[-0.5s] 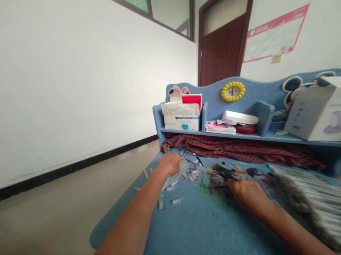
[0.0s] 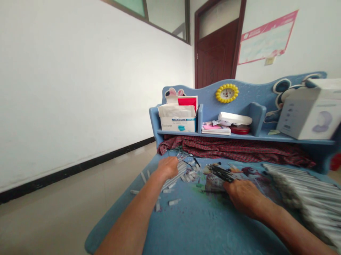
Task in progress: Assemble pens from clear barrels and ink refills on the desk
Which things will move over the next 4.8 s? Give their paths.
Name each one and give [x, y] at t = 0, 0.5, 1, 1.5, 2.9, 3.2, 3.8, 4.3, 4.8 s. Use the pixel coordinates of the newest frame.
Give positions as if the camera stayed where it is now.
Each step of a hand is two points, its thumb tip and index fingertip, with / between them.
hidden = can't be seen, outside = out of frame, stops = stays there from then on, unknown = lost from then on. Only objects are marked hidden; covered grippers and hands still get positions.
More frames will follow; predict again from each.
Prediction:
clear pen barrel: hidden hidden [189, 156] [205, 169] [216, 183] [219, 182] [214, 170] [221, 177] [224, 182]
black ink refill: [221, 180] [225, 185] [226, 179] [238, 171] [239, 174] [225, 180] hidden hidden hidden
small black pen end plug: hidden hidden hidden [220, 203] [220, 203] [220, 203] [219, 198] [231, 177] [233, 179]
left hand: [173, 171]/[176, 169] [176, 177]/[179, 176] [187, 169]/[186, 168] [198, 176]/[201, 176] [205, 190]/[209, 190] [211, 191]/[215, 188] [215, 179]/[217, 179] [219, 187]/[219, 187] [221, 191]/[220, 190]
right hand: [233, 190]/[230, 194] [239, 200]/[232, 202] [239, 190]/[236, 192] [256, 176]/[252, 175] [262, 171]/[258, 175] [238, 178]/[236, 181] [220, 202]/[223, 202] [232, 184]/[235, 181] [234, 183]/[235, 179]

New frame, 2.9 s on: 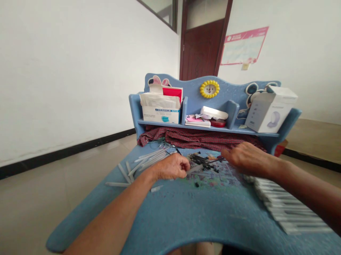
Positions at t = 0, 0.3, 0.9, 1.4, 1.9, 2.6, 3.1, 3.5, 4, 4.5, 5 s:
clear pen barrel: [195, 169] [198, 169] [194, 159] [199, 164] [202, 168] [201, 169] [201, 170] [202, 172] stops
black ink refill: [214, 161] [202, 166] hidden hidden hidden hidden hidden hidden hidden hidden hidden
small black pen end plug: [197, 185] [197, 185] [197, 182] [208, 163] [210, 164] [209, 165] [208, 166] [209, 168] [209, 169] hidden hidden
left hand: [185, 176]/[189, 176] [190, 176]/[194, 173] [194, 166]/[196, 166] [197, 172]/[197, 173] [199, 175]/[198, 176] [197, 177]/[197, 178] [195, 177]/[196, 179] [196, 179]/[198, 181] stops
right hand: [231, 157]/[228, 160] [213, 163]/[211, 166] [198, 186]/[200, 186] [208, 168]/[210, 166] [210, 168]/[211, 165] [210, 169]/[210, 168] [210, 171]/[210, 170] [209, 172]/[211, 171] [209, 174]/[209, 176] [209, 172]/[210, 175] [209, 167]/[214, 179]

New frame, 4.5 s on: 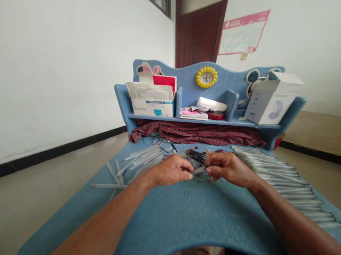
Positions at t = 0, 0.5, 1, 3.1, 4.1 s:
clear pen barrel: [198, 171] [199, 170] [198, 171] [196, 157] [196, 157]
right hand: [206, 170]/[207, 172] [205, 164]/[211, 177] [205, 165]/[211, 177] [202, 168]/[200, 165] [208, 169]/[200, 166]

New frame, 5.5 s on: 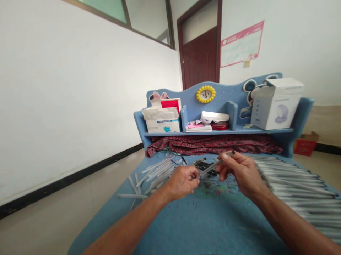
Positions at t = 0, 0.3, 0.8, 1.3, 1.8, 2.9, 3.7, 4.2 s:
clear pen barrel: [211, 167] [210, 172] [209, 179] [207, 180] [208, 178] [209, 184] [298, 182] [295, 176]
small black pen end plug: [233, 152] [226, 158] [216, 163] [210, 163] [212, 164] hidden hidden hidden
clear pen cap: [198, 177] [199, 181] [205, 190] [205, 191] [205, 190] [206, 187] hidden hidden
left hand: [199, 183]/[199, 182] [202, 186]/[201, 187] [205, 196]/[203, 199] stops
right hand: [223, 156]/[219, 160] [216, 162]/[216, 170] [208, 171]/[210, 178] [204, 173]/[205, 178] [206, 174]/[208, 179] [218, 180]/[216, 181] [305, 186]/[296, 185] [303, 183]/[292, 177]

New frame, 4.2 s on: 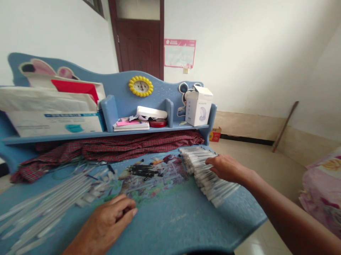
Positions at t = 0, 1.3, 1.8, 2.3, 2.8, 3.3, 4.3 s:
left hand: [139, 211]/[134, 218] [137, 212]/[134, 217] [134, 222]/[134, 225] [122, 224]/[118, 228] outside outside unknown
right hand: [212, 169]/[208, 166] [218, 160]/[212, 160] [198, 186]/[202, 191] unknown

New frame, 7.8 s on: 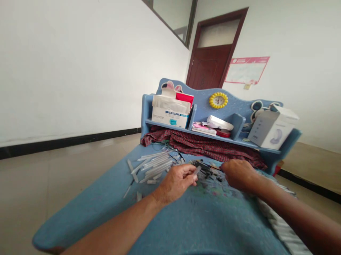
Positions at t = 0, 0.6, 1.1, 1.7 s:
clear pen barrel: [196, 172] [193, 177] [193, 178] [195, 179]
black ink refill: [214, 166] [225, 170] [224, 171] [223, 169]
left hand: [197, 178]/[202, 177] [199, 181]/[202, 181] [199, 184]/[202, 185] [201, 187]/[202, 188]
right hand: [229, 172]/[226, 173] [251, 173]/[243, 175] [248, 171]/[243, 174] [242, 164]/[240, 167]

